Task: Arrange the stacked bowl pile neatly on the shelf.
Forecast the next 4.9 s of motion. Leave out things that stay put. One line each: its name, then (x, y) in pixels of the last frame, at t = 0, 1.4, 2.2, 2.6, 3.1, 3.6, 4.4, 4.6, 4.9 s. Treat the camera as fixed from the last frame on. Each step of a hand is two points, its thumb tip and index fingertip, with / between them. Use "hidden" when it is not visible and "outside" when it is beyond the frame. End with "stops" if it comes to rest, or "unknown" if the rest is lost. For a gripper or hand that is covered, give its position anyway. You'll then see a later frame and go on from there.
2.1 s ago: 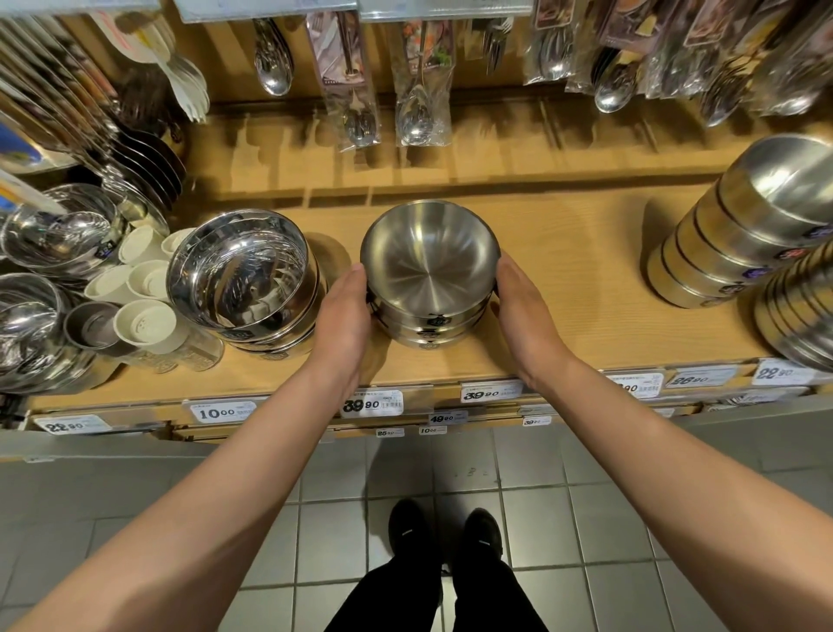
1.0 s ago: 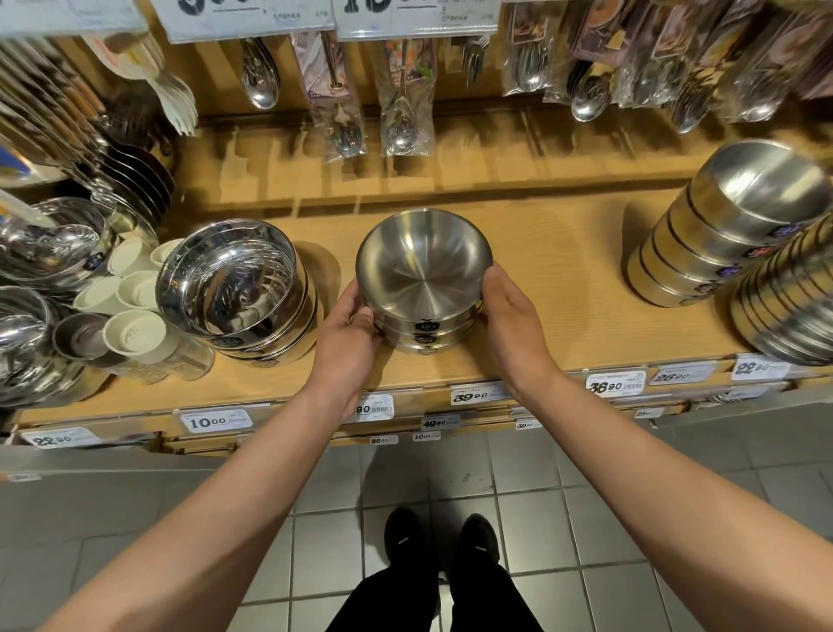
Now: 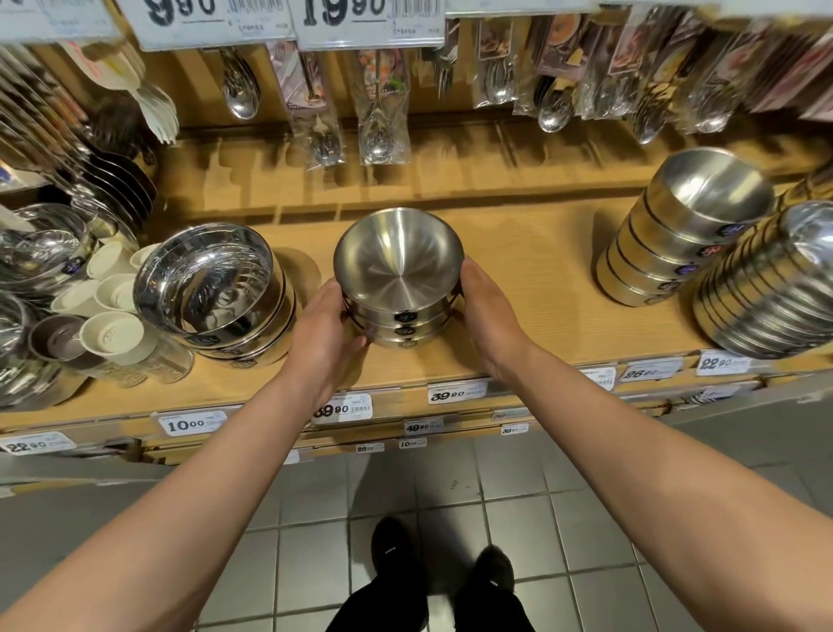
stack of wide brushed steel bowls: (398, 275) (355, 287) stops
stack of small brushed steel bowls: (683, 227) (683, 227) (683, 227) (683, 227) (683, 227) (673, 218) (655, 216) stops
left hand: (342, 287)/(366, 282) outside (730, 355)/(725, 352) (613, 275)/(622, 276) (619, 230)/(644, 231) (609, 222)/(648, 222) (571, 283)/(593, 289) (648, 324)/(664, 326) (774, 298)/(759, 292)
right hand: (458, 263)/(430, 265) outside outside/(811, 332) (725, 302)/(691, 292) (717, 271)/(693, 263) (684, 262)/(669, 246) (683, 330)/(672, 319) (808, 371)/(795, 371) outside/(832, 282)

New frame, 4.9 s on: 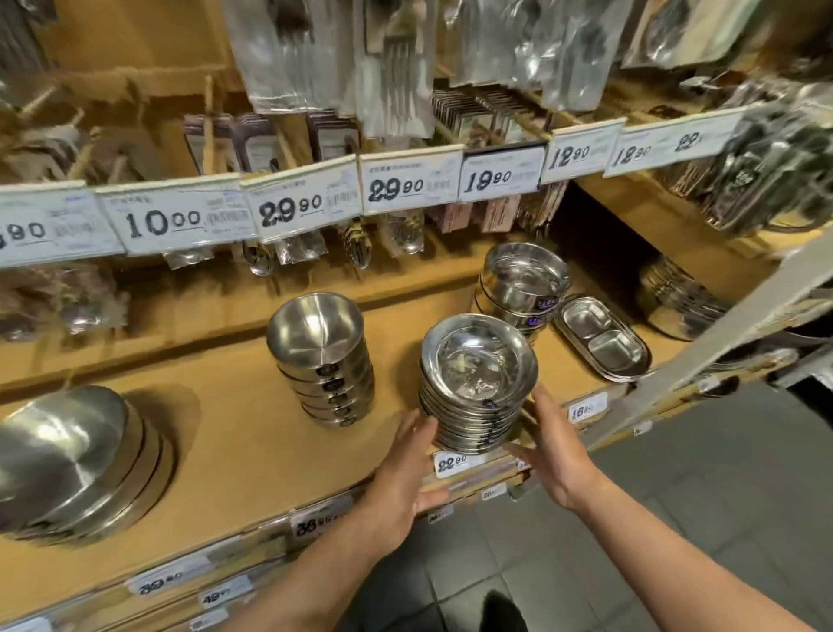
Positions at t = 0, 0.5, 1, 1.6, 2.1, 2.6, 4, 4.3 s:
tall stack of thin shallow steel bowls: (476, 381) (438, 365) stops
stack of polished steel bowls with 316L labels: (521, 289) (521, 289) (521, 289) (521, 289) (528, 296) (557, 307) (563, 404) (420, 502)
left hand: (432, 411)/(429, 404) (402, 391)/(415, 385) (452, 447)/(465, 444) (494, 331)/(496, 320) (492, 304)/(541, 302) (512, 312)/(537, 322) (475, 419)/(525, 409) (299, 544)/(367, 496)
right hand: (527, 379)/(509, 372) (483, 360)/(469, 350) (547, 370)/(531, 365) (548, 301)/(528, 302) (550, 280)/(519, 291) (581, 292)/(565, 291) (617, 336)/(553, 359) (470, 426)/(446, 495)

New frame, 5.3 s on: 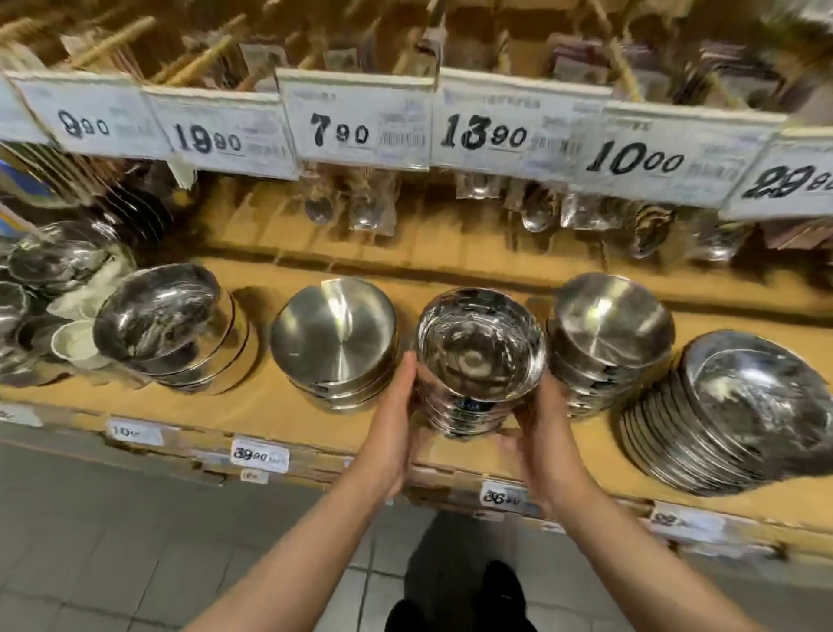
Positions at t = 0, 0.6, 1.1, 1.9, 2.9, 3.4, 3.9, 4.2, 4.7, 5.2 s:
stack of small brushed steel bowls: (607, 339) (607, 339) (607, 339) (607, 339) (607, 339) (607, 339) (607, 339) (607, 339) (604, 345) (678, 344)
tall stack of thin shallow steel bowls: (729, 412) (729, 412) (729, 412) (747, 409) outside outside stops
left hand: (419, 356)/(449, 366) (426, 349)/(452, 358) (441, 427)/(465, 443) (692, 394)/(701, 394) (810, 369)/(798, 374) (825, 350)/(821, 363) (767, 381)/(754, 387) (610, 417)/(621, 421) (549, 363)/(584, 352) (613, 348)/(647, 344)
right hand: (531, 356)/(498, 342) (529, 354)/(493, 346) (589, 435)/(553, 428) outside/(805, 407) outside outside outside (786, 441)/(745, 436) (643, 331)/(613, 329) (702, 332)/(688, 340)

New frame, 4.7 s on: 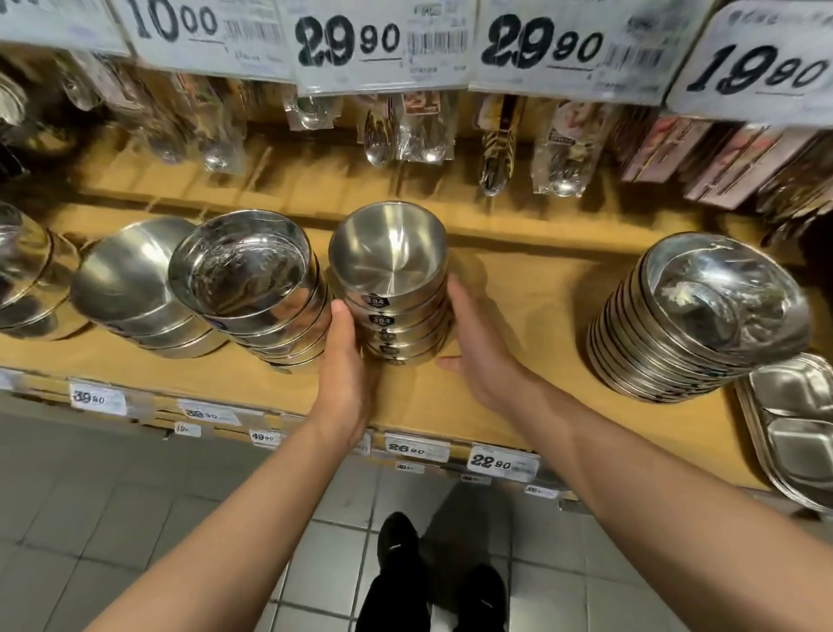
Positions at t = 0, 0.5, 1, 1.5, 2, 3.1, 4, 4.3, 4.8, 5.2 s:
stack of small brushed steel bowls: (392, 279) (457, 277) (509, 286) (504, 280) (500, 281) (497, 288) stops
stack of polished steel bowls with 316L labels: (252, 287) (252, 287) (252, 287) (252, 287) (252, 287) (252, 287) (252, 287) (276, 284) (325, 261) (326, 260)
left hand: (346, 300)/(385, 289) (408, 283)/(444, 279) (456, 292)/(486, 292) (453, 277)/(479, 280) (451, 274)/(481, 277) (416, 289)/(431, 281) (192, 297)/(234, 296) (234, 288)/(257, 293) (275, 263)/(300, 278) (259, 258)/(293, 259)
right hand: (447, 267)/(431, 267) (509, 267)/(481, 274) (572, 280)/(581, 281) (557, 271)/(545, 275) (563, 273)/(545, 273) (565, 299)/(541, 286) (350, 290)/(363, 288) (325, 283)/(307, 275) (364, 254)/(331, 255) (372, 263)/(335, 255)

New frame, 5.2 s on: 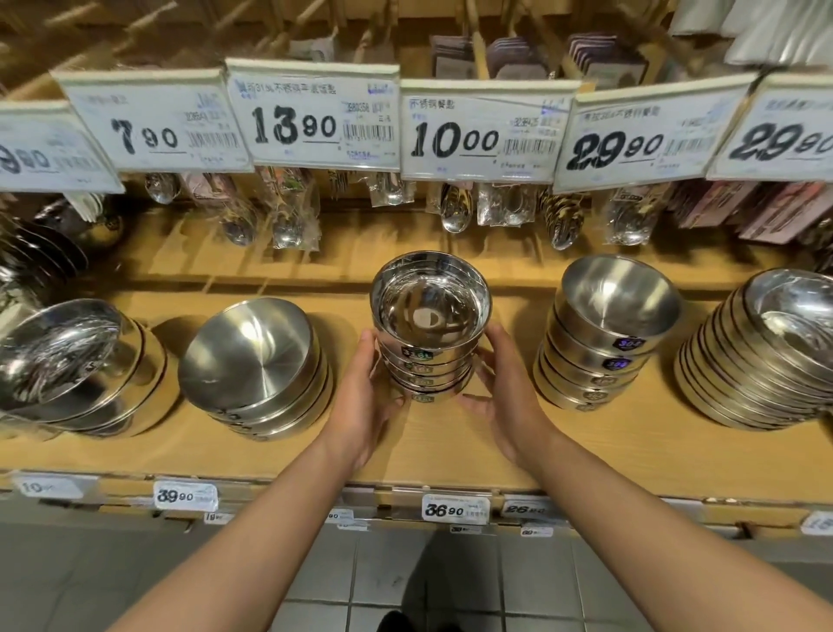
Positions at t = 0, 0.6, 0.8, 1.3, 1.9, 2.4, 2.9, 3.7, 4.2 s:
stack of wide brushed steel bowls: (256, 367) (256, 367) (256, 367) (261, 328) (266, 338) stops
stack of polished steel bowls with 316L labels: (429, 324) (447, 325) stops
stack of wide polished steel bowls: (78, 369) (78, 369) (78, 369) (78, 369) (78, 369) (78, 369) (88, 358) (123, 323) (120, 324)
left hand: (373, 330)/(410, 328) (187, 424)/(209, 435) (167, 379)/(196, 367) (212, 318)/(251, 325) (197, 344)/(230, 341) (4, 453)/(17, 458) (19, 367)/(78, 359) (64, 331)/(115, 324) (60, 351)/(99, 336)
right hand: (486, 324)/(458, 321) (357, 386)/(353, 386) (311, 346)/(325, 338) (314, 311)/(281, 316) (339, 339)/(313, 345) (187, 402)/(185, 411) (120, 334)/(110, 339) (153, 303)/(136, 313) (167, 342)/(152, 348)

